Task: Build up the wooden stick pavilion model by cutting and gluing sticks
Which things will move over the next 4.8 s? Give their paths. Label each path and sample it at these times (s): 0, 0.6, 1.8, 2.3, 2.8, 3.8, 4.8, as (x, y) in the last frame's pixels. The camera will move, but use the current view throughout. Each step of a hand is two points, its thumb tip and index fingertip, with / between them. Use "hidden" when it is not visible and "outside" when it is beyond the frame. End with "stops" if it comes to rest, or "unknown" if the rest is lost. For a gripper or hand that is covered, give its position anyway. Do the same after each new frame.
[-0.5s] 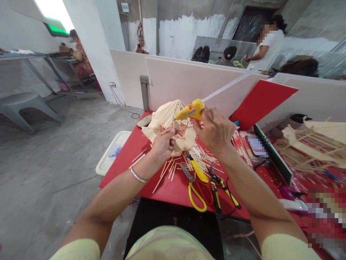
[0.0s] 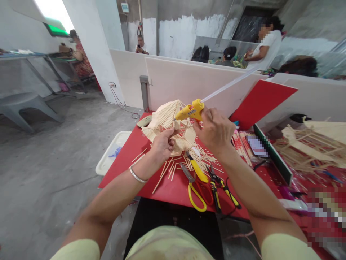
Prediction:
yellow hot glue gun: (193, 110) (193, 110) (192, 111) (193, 111) (193, 111) (250, 162) hidden
short thin wooden stick: (174, 126) (174, 126) (174, 126) (174, 126) (174, 127) (193, 166) (199, 165)
left hand: (175, 129)/(174, 130) (174, 130)/(174, 130) (176, 130)/(175, 129) (176, 130)/(175, 129) (174, 131)/(172, 130) (196, 168)/(194, 166) (203, 167)/(201, 172)
right hand: (199, 120)/(201, 107) (198, 120)/(201, 107) (199, 121)/(201, 108) (200, 122)/(201, 108) (199, 121)/(201, 108) (249, 175)/(253, 170) (222, 156)/(220, 157)

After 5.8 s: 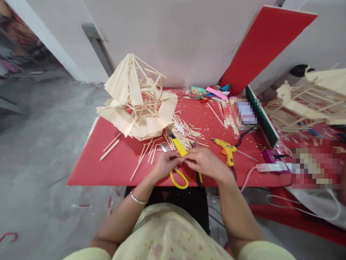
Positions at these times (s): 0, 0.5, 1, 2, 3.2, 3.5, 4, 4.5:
black and yellow cutting snips: (199, 173) (199, 173) (198, 161) (203, 159) (213, 169) (225, 160) (224, 161) (202, 169)
short thin wooden stick: (182, 158) (174, 164) (150, 166) (160, 164) hidden hidden hidden hidden
left hand: (185, 159)/(183, 161) (173, 168)/(174, 172) (151, 173)/(152, 168) (161, 168)/(162, 164) (161, 157)/(161, 155) (196, 147)/(196, 149) (179, 143)/(181, 144) (161, 155)/(161, 157)
right hand: (187, 161)/(185, 163) (185, 166)/(181, 163) (199, 170)/(204, 156) (201, 172)/(212, 156) (216, 177)/(208, 166) (213, 168)/(219, 156) (210, 167)/(214, 159) (193, 186)/(199, 165)

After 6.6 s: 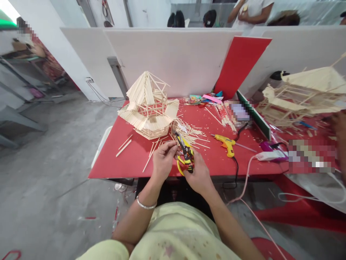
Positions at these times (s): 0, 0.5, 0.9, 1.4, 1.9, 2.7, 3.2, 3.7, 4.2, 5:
yellow hot glue gun: (227, 143) (227, 143) (227, 143) (227, 143) (227, 143) (223, 113) (171, 81) (157, 82) stops
black and yellow cutting snips: (187, 152) (183, 155) (183, 155) (186, 153) (207, 153) (205, 156) stops
short thin wooden stick: (176, 144) (173, 146) (171, 144) (168, 145) (171, 143) (142, 109) (143, 107) stops
left hand: (177, 147)/(178, 144) (174, 147)/(177, 145) (172, 145)/(170, 145) (167, 143)/(166, 145) (173, 145)/(172, 143) (144, 112)/(143, 112) (143, 108)/(143, 110) stops
right hand: (186, 167)/(189, 149) (184, 169)/(184, 152) (183, 168)/(186, 151) (186, 166)/(192, 150) (207, 155)/(219, 148) (218, 127)/(220, 125) (161, 99)/(172, 84) (157, 90)/(160, 75) stops

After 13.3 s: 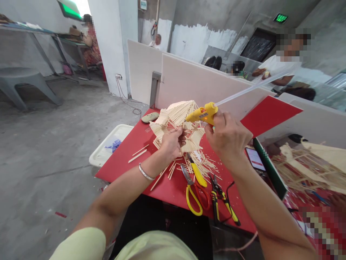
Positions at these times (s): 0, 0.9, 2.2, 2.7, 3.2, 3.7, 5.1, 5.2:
left hand: (184, 127)/(184, 130) (183, 130)/(184, 129) (185, 130)/(184, 130) (186, 129)/(184, 130) (185, 130)/(184, 130) (184, 130)/(184, 130) (189, 135)/(188, 130) (189, 135)/(188, 131)

